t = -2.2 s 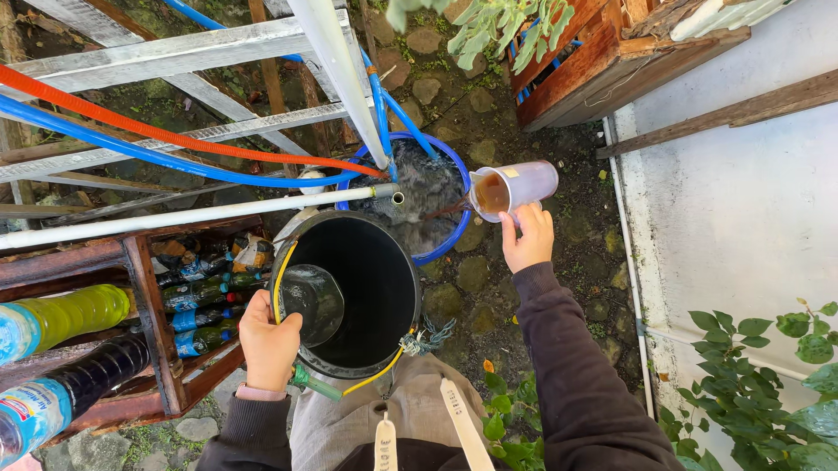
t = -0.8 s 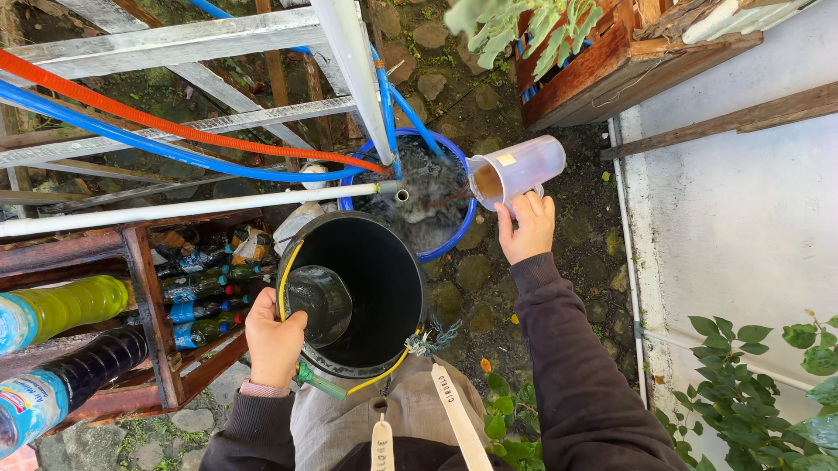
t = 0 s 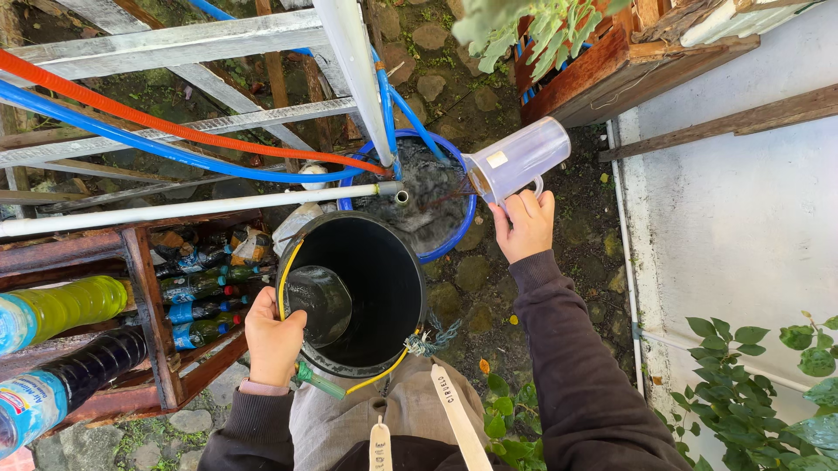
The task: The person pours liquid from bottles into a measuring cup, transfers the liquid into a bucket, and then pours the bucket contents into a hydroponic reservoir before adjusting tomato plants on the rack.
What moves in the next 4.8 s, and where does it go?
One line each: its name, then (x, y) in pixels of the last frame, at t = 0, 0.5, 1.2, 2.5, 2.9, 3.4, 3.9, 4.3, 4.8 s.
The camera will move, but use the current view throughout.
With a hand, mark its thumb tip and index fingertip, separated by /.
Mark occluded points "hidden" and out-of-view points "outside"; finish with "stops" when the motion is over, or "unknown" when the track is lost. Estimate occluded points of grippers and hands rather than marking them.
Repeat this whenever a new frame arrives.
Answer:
translucent plastic measuring cup: (517, 160) (495, 163) (484, 169) (359, 323) (373, 377) (169, 310) stops
black bucket with yellow handle: (352, 296) (353, 296) (356, 297) (360, 335) (348, 363) (274, 469) outside outside outside
left hand: (302, 313)/(296, 303) (302, 312)/(298, 302) (307, 310)/(302, 299) (295, 353)/(289, 329) (282, 394)/(267, 378) outside outside outside outside
right hand: (493, 205)/(504, 208) (481, 215)/(491, 219) (472, 221)/(486, 225) (387, 325)/(395, 322) (412, 329)/(413, 321) (382, 373)/(382, 347) outside outside outside

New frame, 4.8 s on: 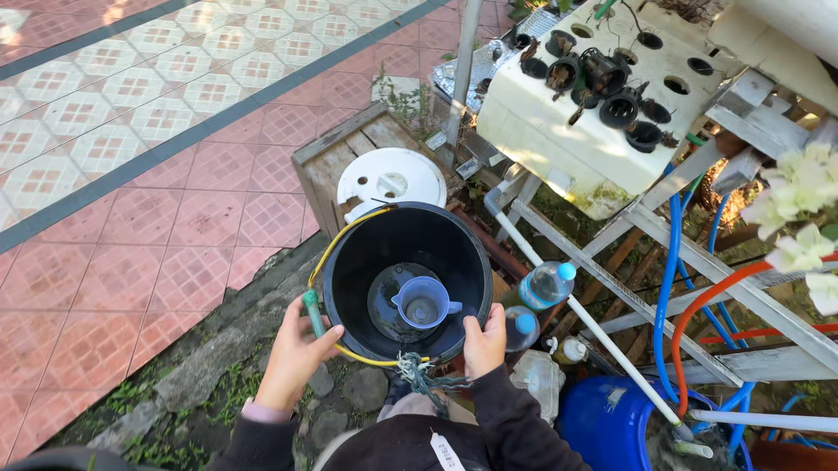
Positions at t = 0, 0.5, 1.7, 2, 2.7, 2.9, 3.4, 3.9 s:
black bucket with yellow handle: (406, 284) (425, 219) (482, 212) hidden hidden hidden hidden hidden
left hand: (336, 331)/(312, 297) (367, 231)/(362, 203) unknown
right hand: (468, 319)/(476, 310) (455, 273)/(470, 265) (509, 343)/(516, 335) (606, 468)/(613, 457) unknown

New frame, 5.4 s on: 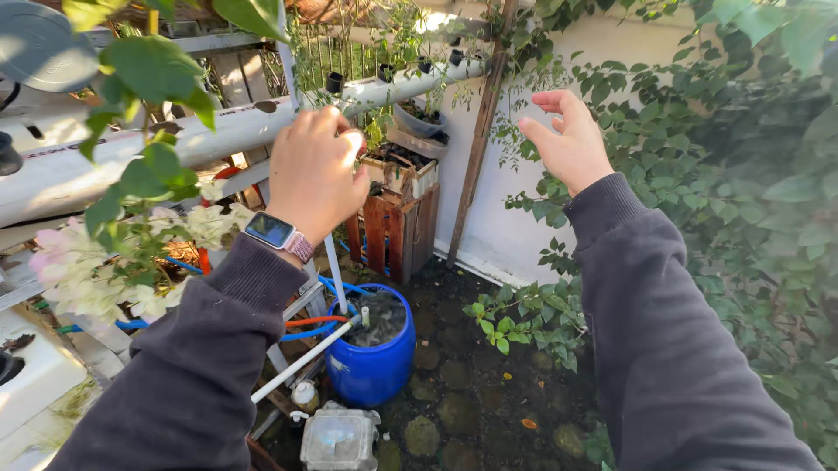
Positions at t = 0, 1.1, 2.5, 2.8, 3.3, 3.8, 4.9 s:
tomato plant vine: (347, 59) (347, 59) (322, 5) (323, 6) (324, 2) (327, 2) (333, 4)
left hand: (362, 171)/(358, 157) (350, 42)/(341, 36) (300, 12)/outside (320, 14)/outside (335, 13)/outside stops
right hand: (523, 125)/(535, 101) (434, 11)/outside outside outside outside outside outside

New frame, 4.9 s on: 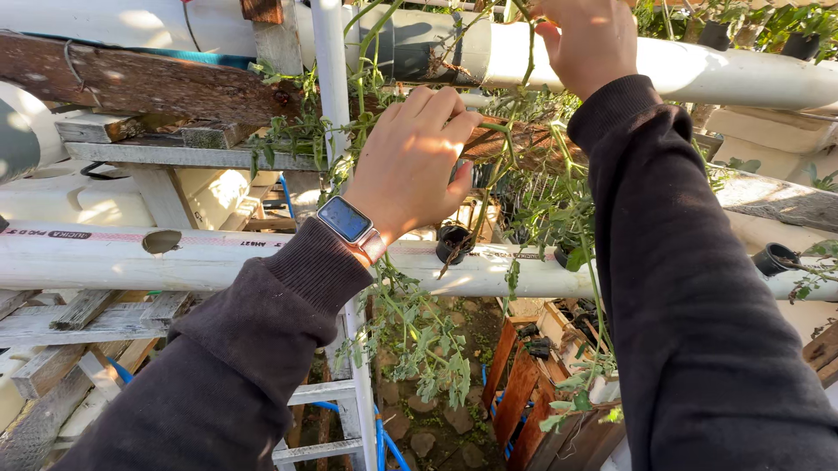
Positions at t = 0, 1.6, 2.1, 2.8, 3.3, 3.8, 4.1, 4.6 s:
tomato plant vine: (508, 130) (509, 129) (512, 132) (508, 128) (535, 130) (535, 130) (527, 136) (527, 128)
left hand: (462, 165)/(470, 121) (461, 178)/(470, 122) (444, 173)/(461, 115) (414, 192)/(416, 152) (463, 308)/(466, 284) (472, 263)/(470, 255) (453, 256)/(468, 237) (496, 211)/(487, 183)
right hand: (548, 25)/(546, 17) (547, 20)/(557, 19) outside (515, 143)/(517, 122) (517, 245)/(528, 228) (512, 253)/(520, 227) (504, 216)/(507, 212) (498, 209)/(507, 217)

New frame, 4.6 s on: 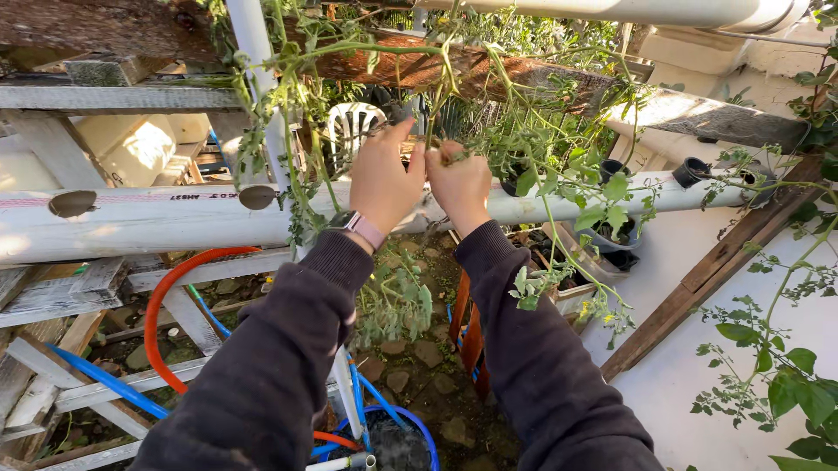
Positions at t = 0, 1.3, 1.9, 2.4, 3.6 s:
tomato plant vine: (443, 58) (429, 48) (412, 50) (429, 50) (448, 44)
left hand: (423, 147)/(411, 121) (413, 115)/(412, 123) (412, 117)/(406, 114) (380, 107)/(368, 99) (399, 58)/(405, 57)
right hand: (430, 151)/(440, 159) (436, 93)/(440, 78) (425, 84)/(437, 58) (419, 136)/(420, 166) (434, 72)/(426, 97)

